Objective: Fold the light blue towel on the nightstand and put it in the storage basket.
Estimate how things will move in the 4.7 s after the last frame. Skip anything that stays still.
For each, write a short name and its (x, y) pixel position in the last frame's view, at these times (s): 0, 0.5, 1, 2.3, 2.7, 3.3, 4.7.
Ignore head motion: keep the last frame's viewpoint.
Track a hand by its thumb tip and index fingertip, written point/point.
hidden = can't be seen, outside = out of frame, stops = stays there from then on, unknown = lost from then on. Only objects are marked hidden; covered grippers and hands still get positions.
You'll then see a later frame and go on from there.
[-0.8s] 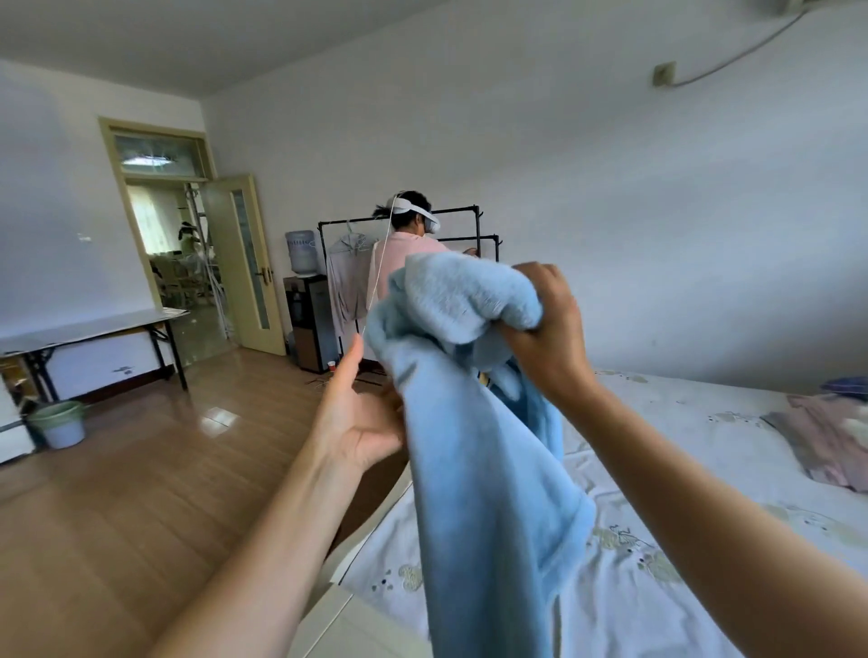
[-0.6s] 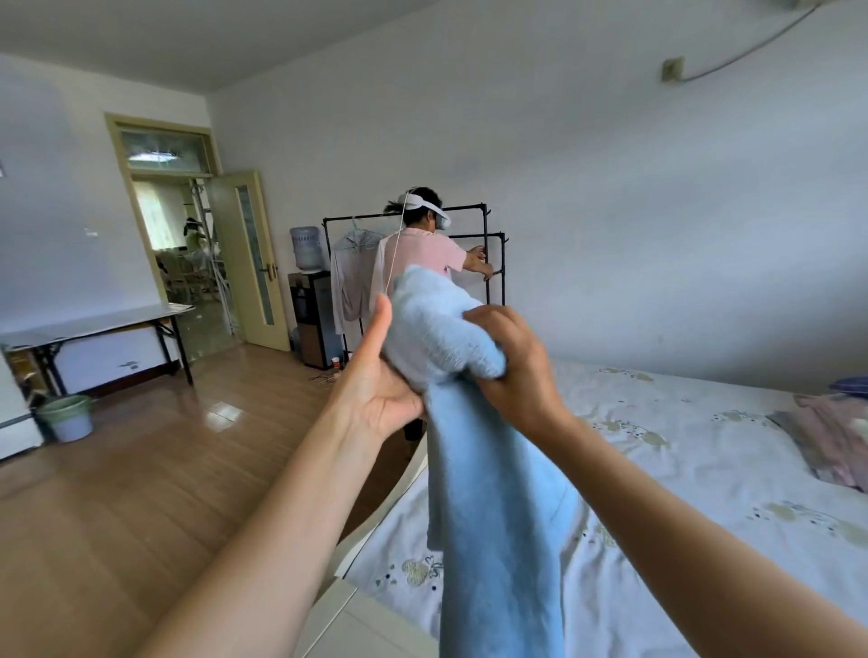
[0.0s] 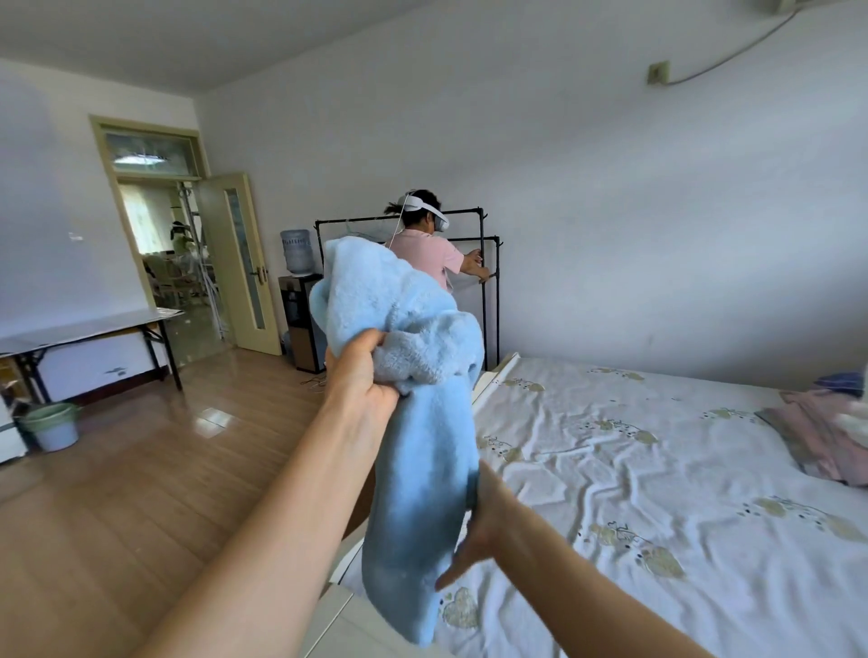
light blue towel: (414, 387) (379, 372) (394, 362) hidden (621, 494) hidden hidden
left hand: (389, 329)/(379, 317) (316, 329)/(301, 320) (374, 348)/(353, 332) unknown
right hand: (444, 458)/(421, 468) (488, 405)/(460, 383) (401, 260)/(375, 296) unknown

